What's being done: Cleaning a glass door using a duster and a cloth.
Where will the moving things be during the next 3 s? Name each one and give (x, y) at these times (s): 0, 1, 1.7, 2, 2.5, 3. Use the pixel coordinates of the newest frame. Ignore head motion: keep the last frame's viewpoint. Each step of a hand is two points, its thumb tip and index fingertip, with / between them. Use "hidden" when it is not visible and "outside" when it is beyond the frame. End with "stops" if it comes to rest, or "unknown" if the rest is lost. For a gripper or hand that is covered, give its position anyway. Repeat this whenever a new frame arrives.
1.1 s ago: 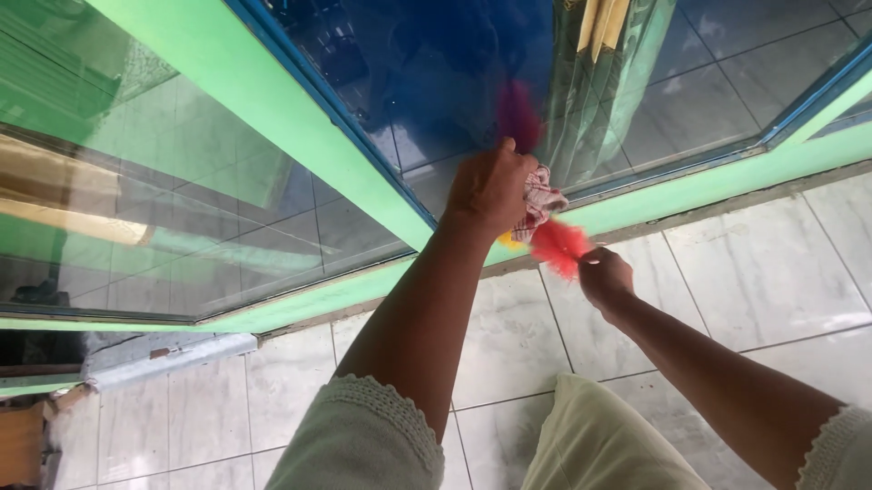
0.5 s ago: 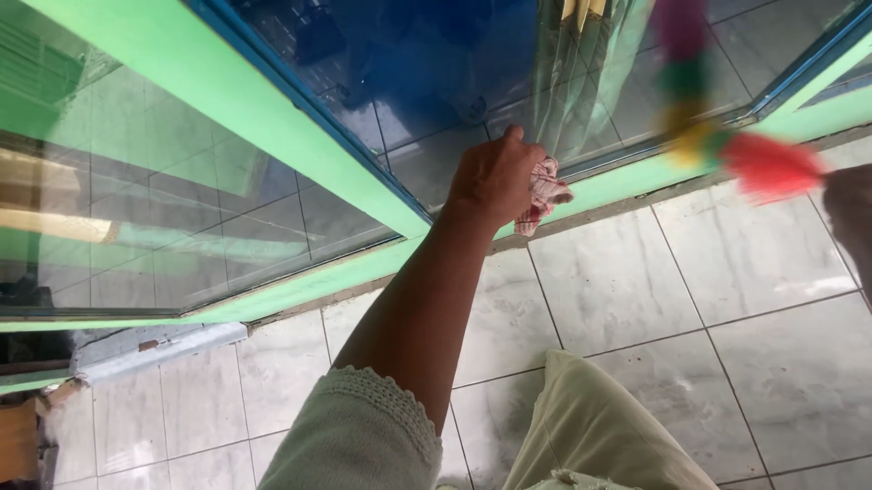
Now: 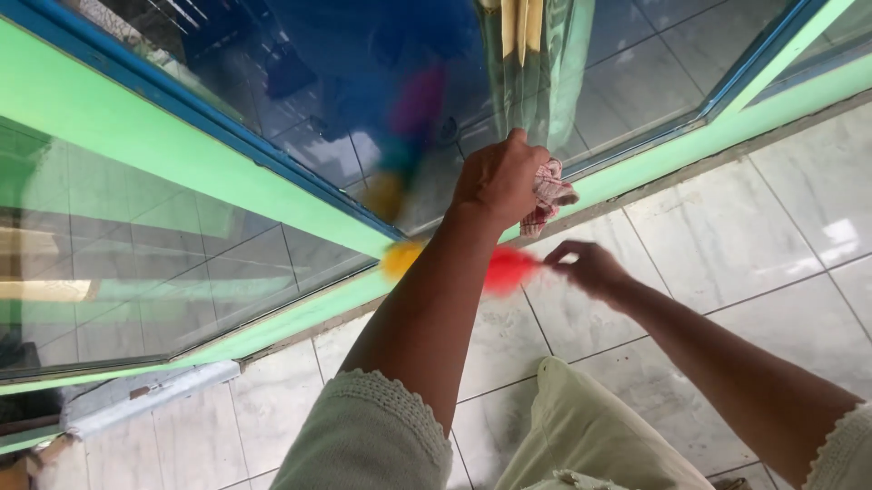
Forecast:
multicolored feather duster: (493, 268) outside outside outside outside outside
red and white checkered cloth: (548, 195) (624, 135) (843, 88) outside outside outside
left hand: (534, 197)/(542, 163) (611, 121)/(634, 88) (852, 63)/(861, 36) outside outside outside/(868, 42)
right hand: (562, 259)/(560, 255) outside outside outside outside outside

